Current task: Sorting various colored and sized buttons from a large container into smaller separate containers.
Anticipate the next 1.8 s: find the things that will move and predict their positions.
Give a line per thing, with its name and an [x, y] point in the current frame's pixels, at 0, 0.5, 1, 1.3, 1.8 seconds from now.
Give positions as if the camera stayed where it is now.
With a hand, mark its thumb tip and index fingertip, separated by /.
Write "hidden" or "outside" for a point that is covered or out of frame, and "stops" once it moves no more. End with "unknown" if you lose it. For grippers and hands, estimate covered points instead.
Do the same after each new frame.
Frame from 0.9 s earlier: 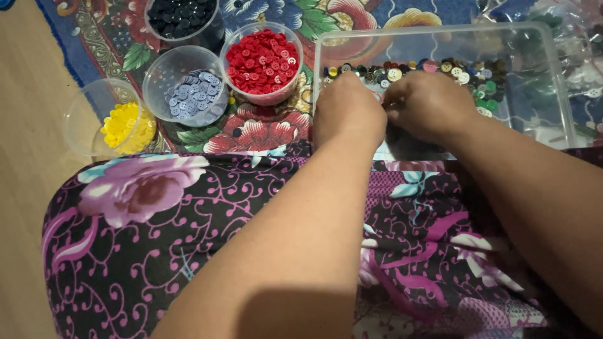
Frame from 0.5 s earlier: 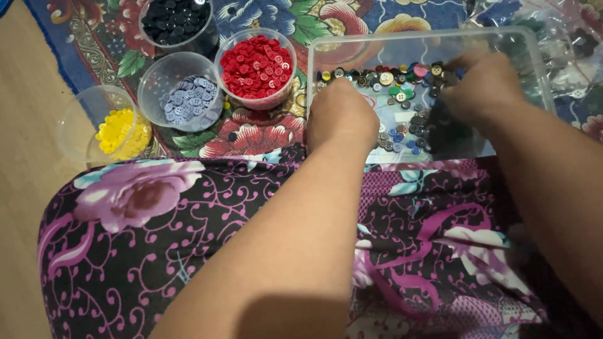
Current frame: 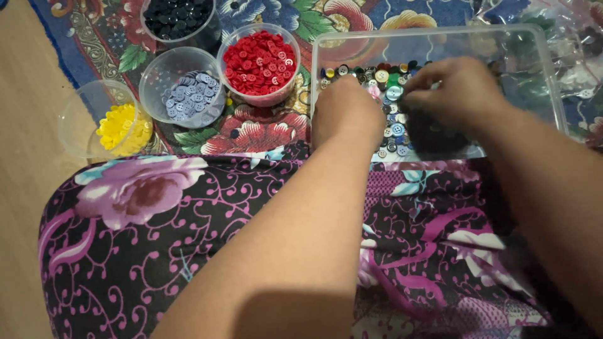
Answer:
left hand: [366, 111]/[358, 104] [364, 109]/[358, 106] [369, 110]/[364, 107] [370, 112]/[360, 108] [375, 114]/[377, 96]
right hand: [411, 103]/[409, 91] [399, 112]/[390, 103] [453, 85]/[434, 74] [414, 95]/[418, 88] [422, 62]/[420, 70]

